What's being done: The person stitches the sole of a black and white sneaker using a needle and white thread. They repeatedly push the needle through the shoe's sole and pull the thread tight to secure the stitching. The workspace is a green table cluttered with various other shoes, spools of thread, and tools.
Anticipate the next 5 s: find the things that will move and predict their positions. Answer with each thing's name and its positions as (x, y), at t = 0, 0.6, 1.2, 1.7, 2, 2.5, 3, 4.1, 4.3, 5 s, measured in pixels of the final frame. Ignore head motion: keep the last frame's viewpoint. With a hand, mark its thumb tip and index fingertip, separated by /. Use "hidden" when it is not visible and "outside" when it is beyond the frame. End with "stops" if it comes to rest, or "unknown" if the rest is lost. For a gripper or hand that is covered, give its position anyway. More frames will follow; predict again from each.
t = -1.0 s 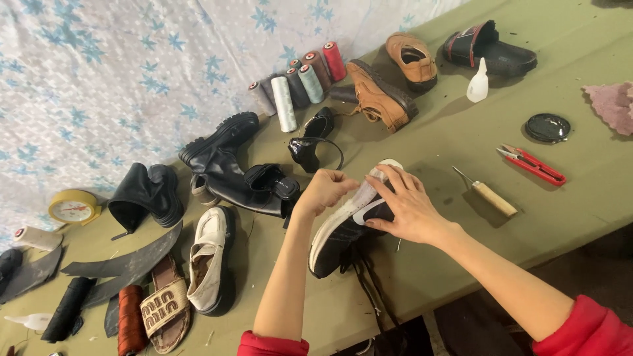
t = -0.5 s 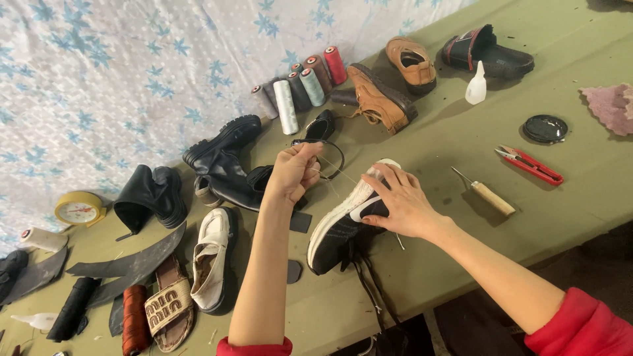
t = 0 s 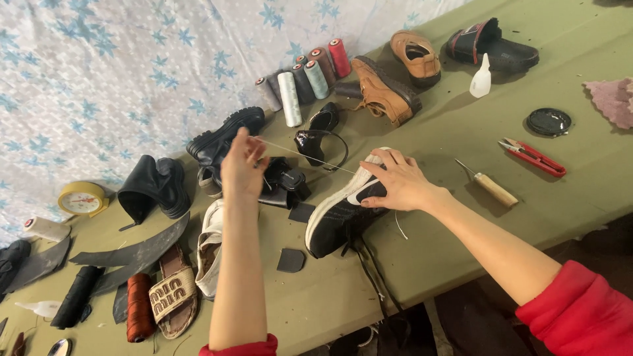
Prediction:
black and white sneaker: (348, 205) (350, 198) (358, 200) (368, 206) (369, 206) (366, 204) (345, 193) (322, 190) (322, 190) (331, 191)
white thread strand: (307, 156) (299, 176) (304, 174) (314, 175) (318, 181) (317, 183) (388, 190) (261, 109) (261, 117) (321, 188)
left hand: (240, 128)/(250, 142) (346, 186)/(345, 172) (351, 183)/(351, 182) (350, 189)/(353, 189) (351, 188)/(353, 190) (347, 185)/(347, 185) (330, 169)/(332, 168) (252, 82)/(255, 68) (249, 73)/(249, 59) (344, 213)/(324, 182)
right hand: (361, 204)/(362, 167) (357, 178)/(361, 146) (385, 193)/(388, 197) (407, 211)/(404, 216) (408, 213)/(407, 220) (408, 209)/(409, 221) (411, 201)/(412, 214) (274, 92)/(277, 106) (278, 86)/(283, 103) (355, 175)/(353, 162)

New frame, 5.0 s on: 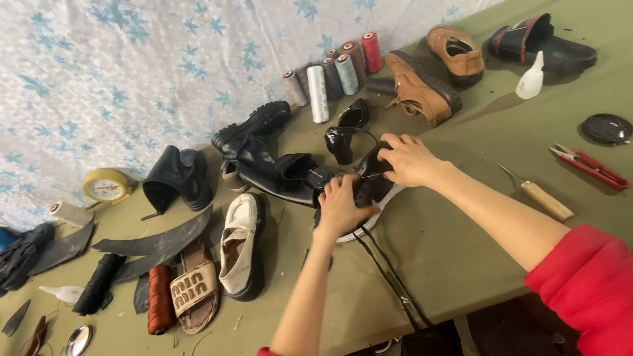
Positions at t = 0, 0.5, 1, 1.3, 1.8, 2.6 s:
black and white sneaker: (367, 191) (383, 201) (384, 195) (381, 191) (378, 190) (390, 199)
white thread strand: (369, 177) (369, 177) (385, 229) (392, 241) (381, 247) (376, 252)
left hand: (377, 214)/(356, 180) (390, 226)/(375, 203) (381, 217)/(370, 208) (376, 238)/(367, 243) (305, 286)/(327, 281) (377, 183)/(384, 182)
right hand: (388, 175)/(385, 161) (435, 196)/(434, 190) (432, 198)/(427, 177) (427, 190)/(425, 171) (422, 185)/(423, 167) (430, 210)/(430, 187)

